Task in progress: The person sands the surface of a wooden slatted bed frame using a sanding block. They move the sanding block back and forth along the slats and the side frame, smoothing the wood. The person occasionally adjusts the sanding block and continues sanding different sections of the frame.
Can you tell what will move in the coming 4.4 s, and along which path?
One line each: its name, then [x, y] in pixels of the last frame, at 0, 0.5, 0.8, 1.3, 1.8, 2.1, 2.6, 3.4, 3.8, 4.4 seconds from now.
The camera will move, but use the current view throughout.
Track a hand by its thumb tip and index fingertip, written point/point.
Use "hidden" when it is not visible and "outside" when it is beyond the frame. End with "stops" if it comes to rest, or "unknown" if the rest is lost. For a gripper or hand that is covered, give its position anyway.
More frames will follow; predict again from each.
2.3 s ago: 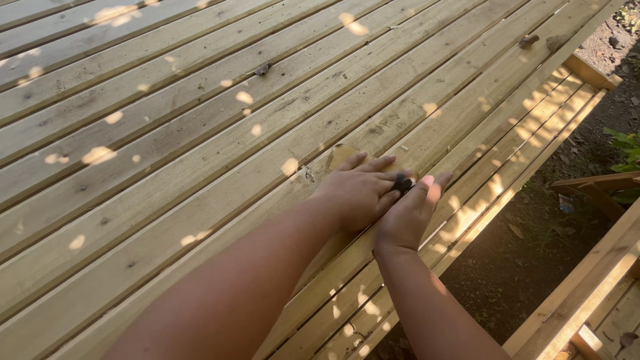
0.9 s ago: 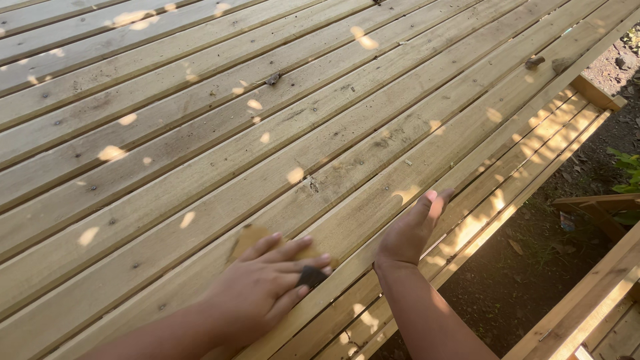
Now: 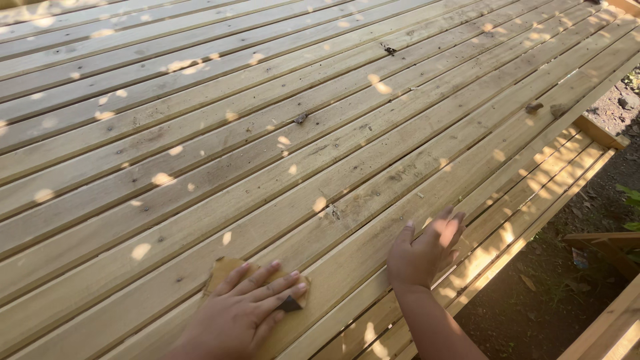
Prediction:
folded tan and black sandpaper: [254, 285] [326, 200] [112, 349] [299, 216] [257, 222] [282, 199] [267, 213] [102, 275] [300, 136] [180, 194]
left hand: [281, 313]/[302, 282] [360, 215]/[364, 202] [162, 334]/[166, 294] [332, 226]/[330, 206] [290, 227]/[288, 207] [316, 201]/[315, 187] [302, 213]/[302, 200] [141, 240]/[121, 224] [317, 124]/[314, 118] [211, 169]/[196, 156]
right hand: [410, 221]/[454, 206] [364, 162]/[360, 143] [324, 160]/[312, 147] [336, 137]/[318, 141] [340, 135]/[319, 140] [340, 132]/[323, 136] [330, 137]/[321, 126] [250, 172]/[246, 144] [338, 114]/[349, 88] [232, 156]/[219, 135]

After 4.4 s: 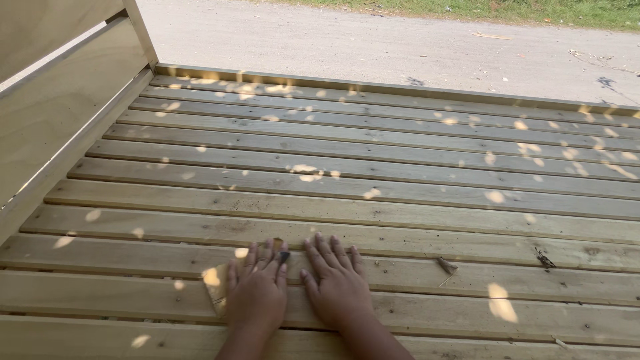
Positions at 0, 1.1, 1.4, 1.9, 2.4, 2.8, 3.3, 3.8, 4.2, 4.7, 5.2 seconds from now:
folded tan and black sandpaper: [243, 276] [113, 291] [128, 269] [332, 218] [202, 223] [281, 217] [344, 210] [347, 221] [323, 266] [324, 257] [316, 261]
left hand: [282, 270]/[280, 246] [157, 266]/[149, 247] [148, 269]/[143, 247] [362, 223]/[365, 208] [240, 210]/[240, 195] [308, 223]/[312, 207] [376, 216]/[377, 205] [377, 224]/[381, 209] [358, 276]/[367, 258] [359, 265]/[368, 248] [354, 269]/[363, 250]
right hand: [305, 271]/[309, 241] [369, 202]/[397, 188] [211, 240]/[216, 213] [407, 236]/[427, 218] [396, 235]/[417, 218] [397, 234]/[416, 216] [395, 233]/[414, 215] stops

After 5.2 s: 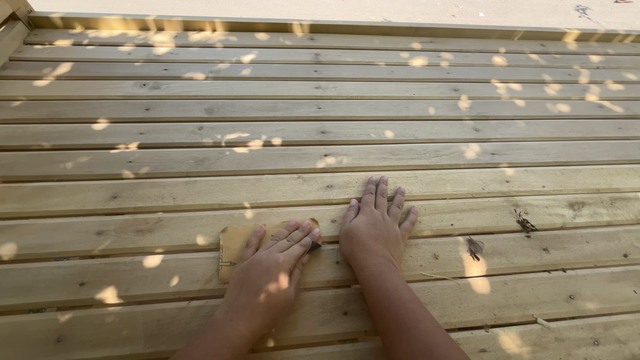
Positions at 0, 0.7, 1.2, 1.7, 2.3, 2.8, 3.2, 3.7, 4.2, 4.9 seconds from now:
folded tan and black sandpaper: [265, 247] [278, 236] [133, 211] [289, 188] [290, 191] [171, 234] [77, 247] [43, 259] [193, 232] [109, 217]
left hand: [309, 251]/[321, 226] [319, 238]/[329, 216] [175, 201]/[180, 179] [315, 193]/[320, 177] [321, 191]/[323, 177] [214, 213]/[215, 201] [123, 214]/[123, 201] [100, 221]/[100, 209] [231, 219]/[234, 205] [149, 193]/[151, 185]
right hand: [356, 203]/[375, 179] [353, 200]/[374, 176] [357, 201]/[375, 176] [363, 199]/[380, 175] [365, 198]/[382, 174] [367, 196]/[383, 172] [366, 195]/[383, 172] [368, 194]/[384, 169] [369, 192]/[386, 168] [368, 197]/[386, 172]

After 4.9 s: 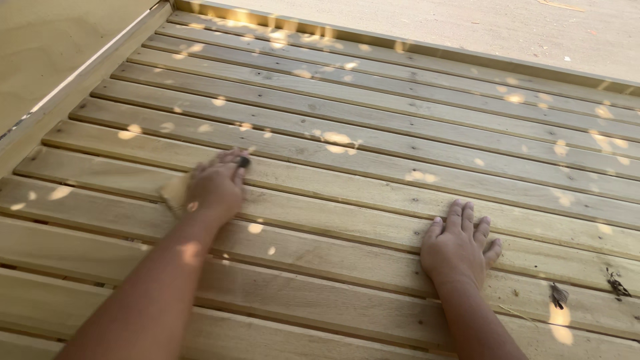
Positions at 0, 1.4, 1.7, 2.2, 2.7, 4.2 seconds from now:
folded tan and black sandpaper: [203, 182] [231, 206] [285, 210] [310, 238] [324, 216] [316, 231]
left hand: [240, 169]/[240, 162] [265, 210]/[276, 195] [314, 235]/[321, 220] [348, 247]/[360, 227] [347, 233]/[356, 215] [350, 242]/[360, 223]
right hand: [439, 221]/[460, 201] [452, 214]/[457, 195] [414, 265]/[437, 242] [411, 268]/[437, 245] [406, 268]/[433, 244] [406, 271]/[432, 245]

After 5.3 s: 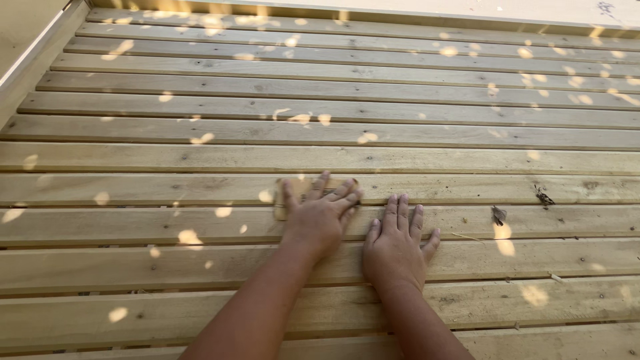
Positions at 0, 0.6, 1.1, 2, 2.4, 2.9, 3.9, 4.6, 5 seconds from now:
folded tan and black sandpaper: [315, 197] [216, 198] [185, 196] [288, 226] [360, 215] [316, 166] [318, 184] [320, 217] [324, 219]
left hand: [351, 210]/[356, 192] [256, 188]/[257, 170] [226, 188]/[234, 169] [243, 198]/[272, 190] [239, 202]/[248, 197] [242, 233]/[226, 202] stops
right hand: [378, 224]/[396, 199] [384, 223]/[403, 197] [384, 224]/[402, 198] [319, 271]/[323, 228] [354, 242]/[356, 212] [306, 192]/[313, 163] [307, 211]/[321, 182] [305, 239]/[321, 200] [313, 247]/[328, 213]

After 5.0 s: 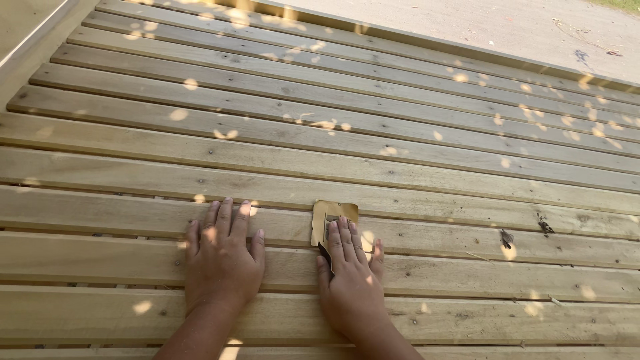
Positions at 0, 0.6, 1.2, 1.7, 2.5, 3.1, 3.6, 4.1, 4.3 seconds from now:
folded tan and black sandpaper: [334, 227] [221, 202] [284, 201] [213, 266] [215, 230] [218, 226] [284, 219] [319, 225] [204, 214]
left hand: [256, 234]/[243, 202] [138, 250]/[123, 223] [156, 240]/[140, 212] [147, 243]/[142, 217] [153, 243]/[153, 223] [142, 245]/[141, 224] stops
right hand: [321, 254]/[337, 221] [201, 236]/[205, 201] [267, 232]/[273, 202] [203, 310]/[193, 267] [209, 270]/[205, 235] [214, 269]/[210, 235] [277, 250]/[274, 239] [312, 246]/[311, 239] [212, 249]/[198, 232]

